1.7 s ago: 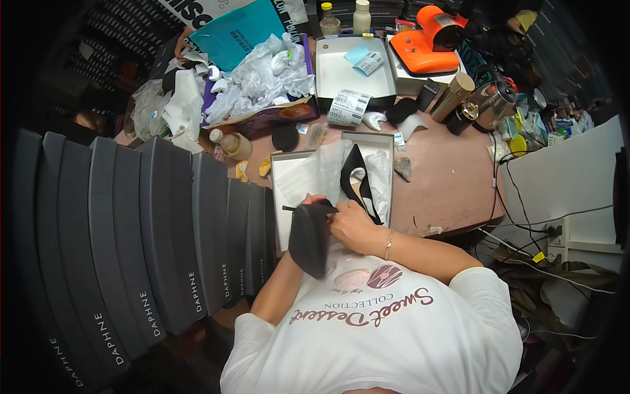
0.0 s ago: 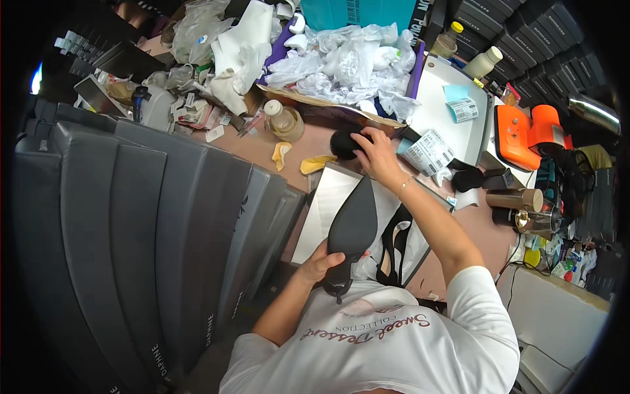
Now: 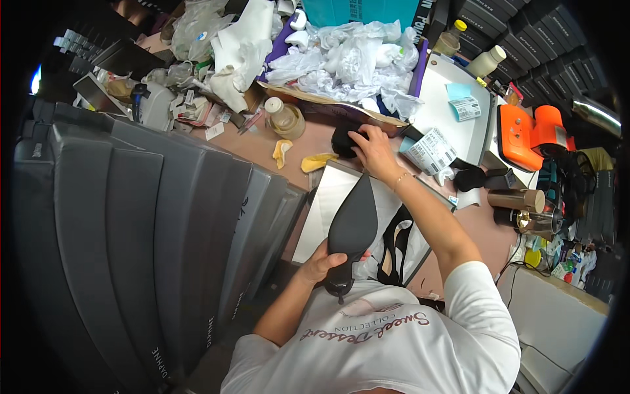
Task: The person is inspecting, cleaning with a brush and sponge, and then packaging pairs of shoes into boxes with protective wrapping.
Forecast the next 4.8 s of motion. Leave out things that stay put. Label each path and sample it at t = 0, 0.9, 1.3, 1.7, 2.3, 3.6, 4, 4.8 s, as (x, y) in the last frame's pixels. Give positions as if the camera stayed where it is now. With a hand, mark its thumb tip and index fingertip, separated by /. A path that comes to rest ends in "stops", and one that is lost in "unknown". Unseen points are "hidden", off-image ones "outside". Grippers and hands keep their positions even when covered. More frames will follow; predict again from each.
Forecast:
black pointed high-heel shoe: (351, 231) (368, 254) (364, 247) (338, 249) (341, 238) (360, 225) (366, 229) (358, 233)
black oval sponge: (350, 140) (396, 213) (358, 275) (341, 292) (362, 273) (394, 266) (384, 275) (442, 258)
left hand: (344, 255)/(361, 239) (367, 280)/(367, 267) (356, 280)/(358, 263) (302, 244)/(343, 245) (324, 219)/(342, 219) (326, 198)/(369, 198) (331, 201)/(380, 215) (327, 203)/(373, 215)
right hand: (358, 151)/(355, 136) (377, 235)/(384, 232) (360, 271)/(363, 269) (346, 302)/(335, 298) (371, 293)/(365, 285) (392, 283)/(389, 273) (391, 296)/(384, 286) (447, 264)/(450, 252)

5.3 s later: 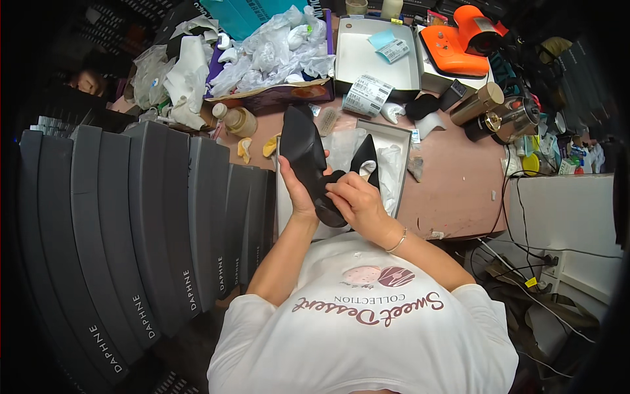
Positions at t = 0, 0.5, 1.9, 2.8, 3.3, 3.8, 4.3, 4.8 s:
black pointed high-heel shoe: (309, 165) (307, 172) (322, 179) stops
black pointed high-heel shoe: (365, 165) (365, 165) (391, 207) (454, 230) (459, 208) (471, 200) (421, 189) (462, 203)
black oval sponge: (336, 182) (340, 216) (447, 157) stops
white translucent shoe bag: (390, 169) (390, 169) (390, 169) (390, 169) (390, 169) (377, 127) (365, 140) (380, 150)
left hand: (273, 157)/(319, 151) (271, 158)/(313, 151) (353, 185)/(356, 165) (384, 163)/(376, 141) (365, 176)/(378, 145) (338, 102)/(344, 103) (336, 142)/(329, 120) (386, 159)/(381, 153)
right hand: (335, 201)/(332, 191) (351, 226)/(348, 217) (426, 226)/(403, 214) (461, 283)/(434, 245) (465, 249)/(438, 215) (470, 274)/(447, 220) (444, 219)/(417, 194) (486, 246)/(447, 221)

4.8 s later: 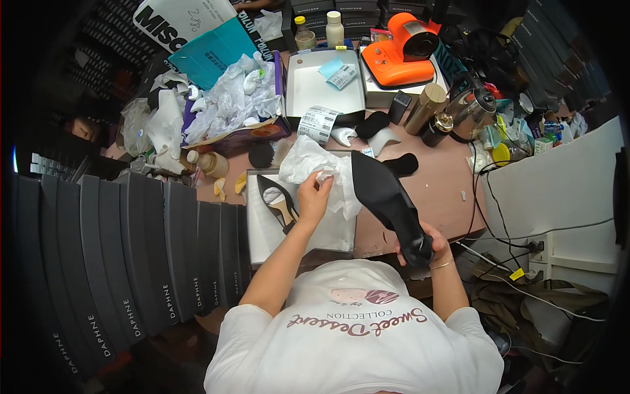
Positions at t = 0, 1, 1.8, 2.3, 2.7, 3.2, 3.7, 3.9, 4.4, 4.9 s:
black pointed high-heel shoe: (392, 207) (346, 299) (436, 267) (425, 269) (329, 179) (397, 213) (380, 216) (413, 216) (389, 206) (389, 206)
white translucent shoe bag: (317, 172) (352, 250) (438, 260) (424, 257) (337, 179) (401, 210) (382, 215) (414, 216) (391, 205) (391, 205)
left hand: (333, 179)/(329, 174) (333, 238)/(348, 225) (409, 321)/(435, 320) (373, 295)/(385, 254) (329, 196)/(316, 171) (370, 249)/(375, 214) (363, 235)/(364, 220) (335, 178)/(336, 167) (336, 170)/(334, 168) (353, 165)/(351, 157)
right hand: (438, 245)/(397, 228) (394, 303)/(363, 288) (435, 265)/(421, 249) (391, 253)/(406, 228) (354, 276)/(355, 255) (407, 207)/(397, 201) (376, 245)/(378, 232) (402, 233)/(407, 225) (409, 224)/(425, 211) (399, 240)/(404, 226)

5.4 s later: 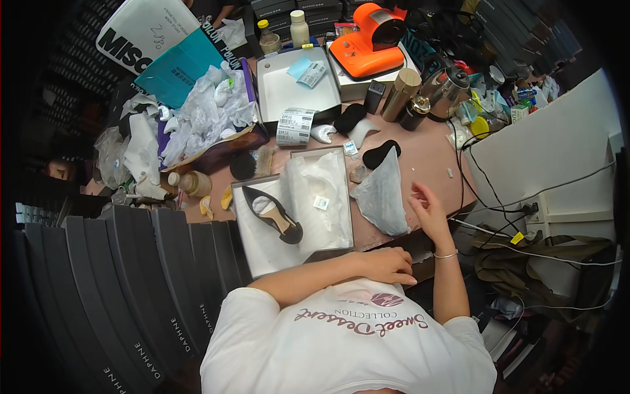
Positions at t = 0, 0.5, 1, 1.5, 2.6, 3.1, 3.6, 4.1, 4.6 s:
black pointed high-heel shoe: (273, 214) (273, 214) (273, 214) (273, 214) (392, 200) (367, 202) (385, 201) (440, 203) (432, 188)
white translucent shoe bag: (321, 192) (319, 187) (325, 188) (336, 260) (266, 222) (336, 158) (376, 192) (441, 200) (432, 186)
left hand: (409, 285)/(403, 277) (320, 210)/(300, 180) (300, 189)/(295, 178) (296, 280)/(301, 267) (235, 175)/(226, 168) (308, 166)/(309, 161) (377, 245)/(387, 232) (399, 276)/(413, 262) (323, 206)/(328, 198)
right hand: (408, 201)/(411, 185) (322, 159)/(324, 158) (331, 210)/(330, 204) (335, 261)/(333, 252) (474, 232)/(421, 226) (421, 204)/(392, 203) (414, 237)/(395, 221) (420, 206)/(424, 198) (353, 217)/(355, 197)

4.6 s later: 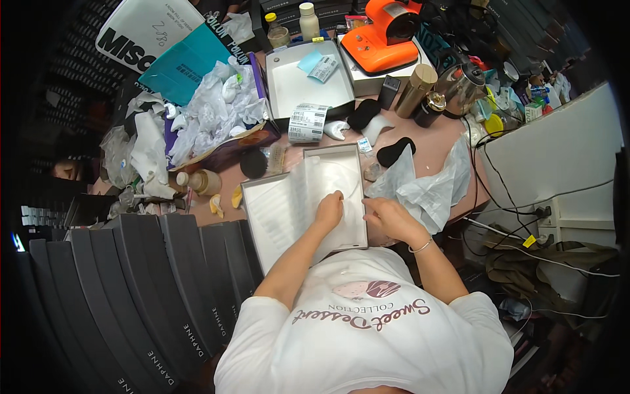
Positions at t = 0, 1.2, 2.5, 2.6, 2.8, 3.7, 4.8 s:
black pointed high-heel shoe: (397, 182) hidden (322, 200) (321, 200) (321, 198) (331, 211) (337, 225)
white translucent shoe bag: (396, 180) hidden (323, 198) (323, 198) (323, 197) (333, 208) (337, 225)
white tissue liner sheet: (300, 212) (373, 188) (290, 214) (290, 214) (290, 206) (286, 216) (349, 196)
left hand: (335, 205)/(340, 196) (336, 225)/(333, 203) (292, 218)/(280, 209) (292, 221)/(285, 214) (285, 207)/(286, 204) (288, 228)/(286, 221) (340, 202)/(334, 182)
right hand: (367, 218)/(369, 197) (403, 200)/(406, 189) (329, 225)/(331, 208) (329, 225)/(331, 208) (327, 225)/(329, 207) (331, 182)/(331, 180) (444, 205)/(450, 186)

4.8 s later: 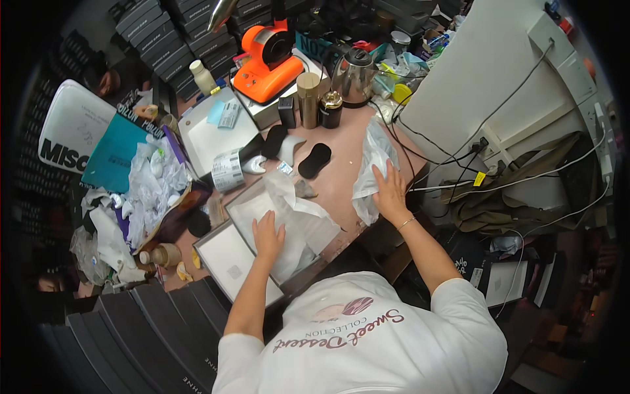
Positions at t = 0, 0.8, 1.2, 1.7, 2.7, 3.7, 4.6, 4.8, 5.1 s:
black pointed high-heel shoe: (376, 172) (291, 219) (260, 257) (271, 215) hidden hidden hidden hidden hidden
white translucent shoe bag: (376, 170) (287, 212) (260, 257) (270, 215) (266, 216) hidden hidden hidden hidden
gray shoebox base with white interior: (276, 229) (276, 229) (276, 229) (276, 229) (276, 229) (269, 235) (390, 168) hidden hidden
gray shoebox lid with white interior: (234, 268) (234, 268) (234, 268) (234, 268) (231, 275) (266, 231) (390, 164) hidden hidden
white tissue liner sheet: (290, 219) (294, 206) (294, 206) (294, 206) (294, 206) hidden hidden hidden hidden
left hand: (284, 227)/(272, 212) (300, 221)/(313, 205) (229, 269)/(207, 244) (286, 213)/(282, 216) (303, 264)/(286, 250) (255, 248)/(253, 247) (330, 267)/(320, 257) (326, 286)/(313, 273) (328, 316)/(313, 306)
right hand: (378, 189)/(376, 169) (298, 321)/(285, 328) (295, 254)/(280, 229) (291, 246)/(290, 218) (229, 266)/(217, 262) (283, 217)/(291, 209) (342, 145)/(334, 131) (217, 257)/(169, 250) unknown

